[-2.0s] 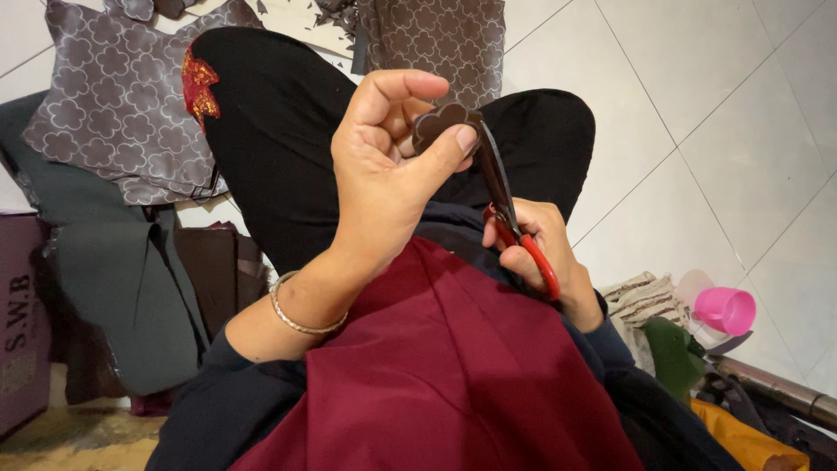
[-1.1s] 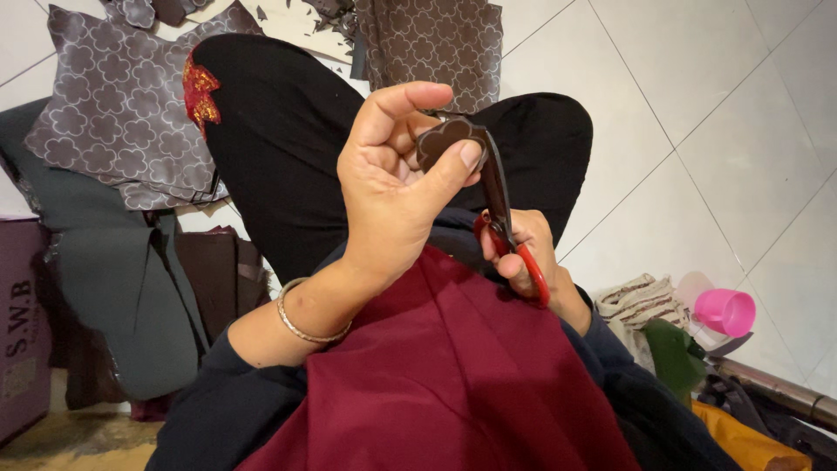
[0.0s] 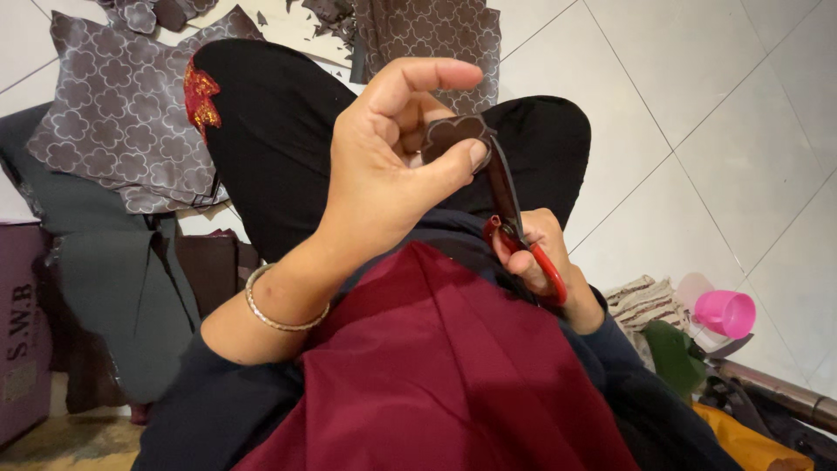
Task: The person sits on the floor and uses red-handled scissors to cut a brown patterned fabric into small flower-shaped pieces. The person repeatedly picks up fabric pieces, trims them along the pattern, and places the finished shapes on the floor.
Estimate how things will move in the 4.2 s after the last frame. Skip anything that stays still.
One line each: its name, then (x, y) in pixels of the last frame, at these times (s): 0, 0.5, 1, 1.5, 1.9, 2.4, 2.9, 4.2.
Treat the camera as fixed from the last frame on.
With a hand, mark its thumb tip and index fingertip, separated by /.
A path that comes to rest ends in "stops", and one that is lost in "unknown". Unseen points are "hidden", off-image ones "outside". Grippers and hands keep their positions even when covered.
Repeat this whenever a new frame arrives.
red-handled scissors: (511, 229) (519, 227) (519, 232) (516, 232) (513, 225) (515, 231) (513, 230) (582, 149)
small brown fabric flower: (455, 141) (460, 131) (461, 123) (462, 117) (457, 108) (468, 102) (471, 102) (489, 135)
left hand: (479, 150)/(469, 85) (478, 148)/(488, 75) (474, 141)/(505, 64) (467, 139)/(504, 73) (462, 137)/(498, 72) (479, 131)/(511, 56) (475, 132)/(511, 58) (479, 145)/(536, 67)
right hand: (522, 268)/(513, 262) (525, 268)/(514, 252) (535, 266)/(515, 262) (527, 270)/(522, 262) (531, 264)/(509, 258) (545, 270)/(500, 269) (527, 266)/(504, 265) (531, 195)/(524, 179)

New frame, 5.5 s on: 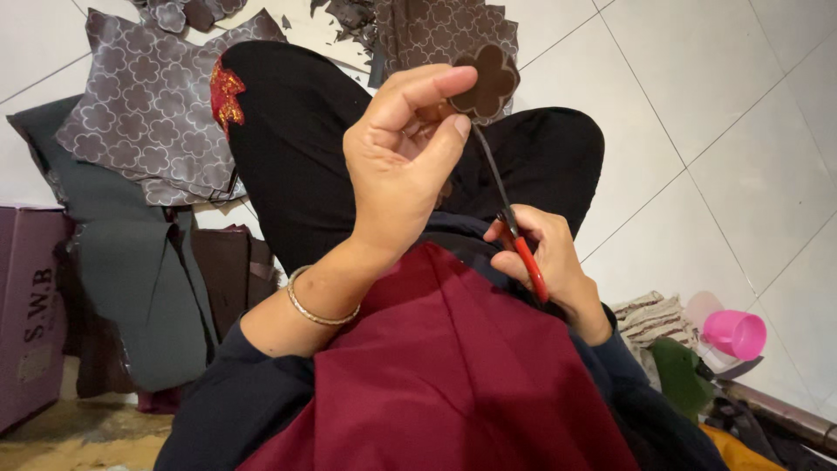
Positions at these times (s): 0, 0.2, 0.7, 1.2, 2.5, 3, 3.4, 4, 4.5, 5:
red-handled scissors: (511, 222) (512, 221) (510, 220) (514, 213) (515, 210) (527, 206) (517, 210) (515, 209) (507, 207) (499, 206)
small brown fabric flower: (484, 82) (484, 85) (477, 88) (480, 91) (461, 87) (351, 82) hidden hidden hidden hidden
left hand: (462, 121)/(462, 87) (463, 125)/(464, 90) (458, 127)/(459, 90) (460, 132)/(461, 92) (448, 129)/(445, 82) (347, 90)/(336, 72) unknown
right hand: (494, 263)/(496, 239) (493, 264)/(497, 237) (490, 257)/(501, 234) (490, 253)/(505, 229) (497, 245)/(525, 237) (513, 224)/(533, 230) (504, 226)/(526, 234) (501, 224)/(529, 235) (498, 226)/(517, 234) (485, 222)/(512, 231)

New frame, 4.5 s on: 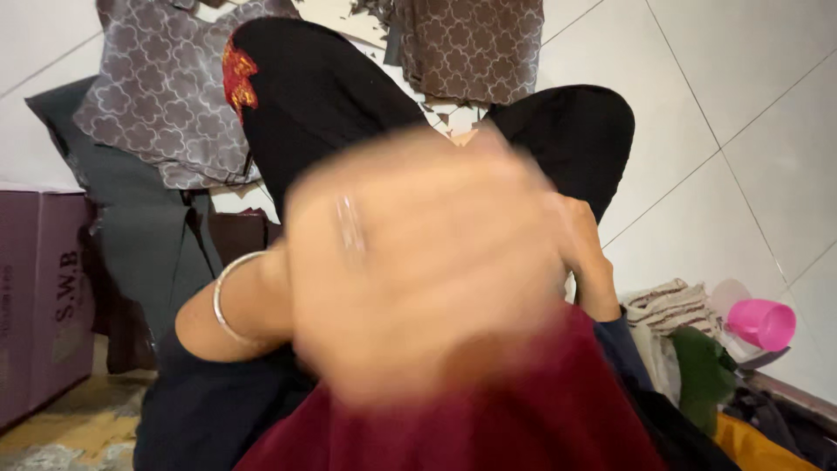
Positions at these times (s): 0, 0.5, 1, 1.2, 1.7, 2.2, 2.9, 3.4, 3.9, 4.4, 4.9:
red-handled scissors: (526, 191) (518, 189) (533, 180) (569, 159) (618, 153) (635, 178) (535, 194) (520, 208) (523, 211) stops
brown fabric piece with several flower outlines: (458, 172) (458, 172) (457, 120) (486, 138) (511, 182) (517, 165) (473, 134) (472, 139) (472, 143) stops
left hand: (468, 231)/(515, 240) (426, 147)/(402, 83) (462, 129)/(457, 114) (470, 142)/(491, 132) (499, 198)/(499, 180) (489, 156)/(492, 136) (499, 157)/(498, 146) (501, 162)/(496, 155) (502, 168)/(498, 161) (504, 172)/(495, 165) (505, 175)/(499, 167)
right hand: (516, 210)/(536, 218) (503, 206)/(530, 215) (512, 193)/(525, 202) (539, 199)/(528, 186) (541, 190)/(547, 167) (540, 196)/(563, 179) (543, 260)/(498, 187) (530, 271)/(485, 217) (549, 277)/(492, 235) (554, 284)/(484, 236) (553, 283)/(493, 238)

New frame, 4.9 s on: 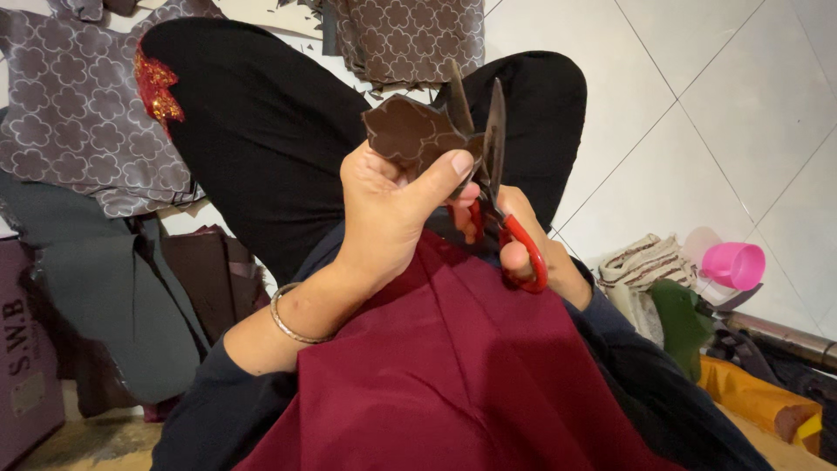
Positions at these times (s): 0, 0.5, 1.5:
brown fabric piece with several flower outlines: (418, 135) (417, 128) (413, 99)
left hand: (461, 157)/(454, 150) (454, 155)/(450, 148) (445, 136)/(440, 125)
right hand: (524, 260)/(464, 220) (528, 257)/(482, 227) (510, 263)/(485, 225)

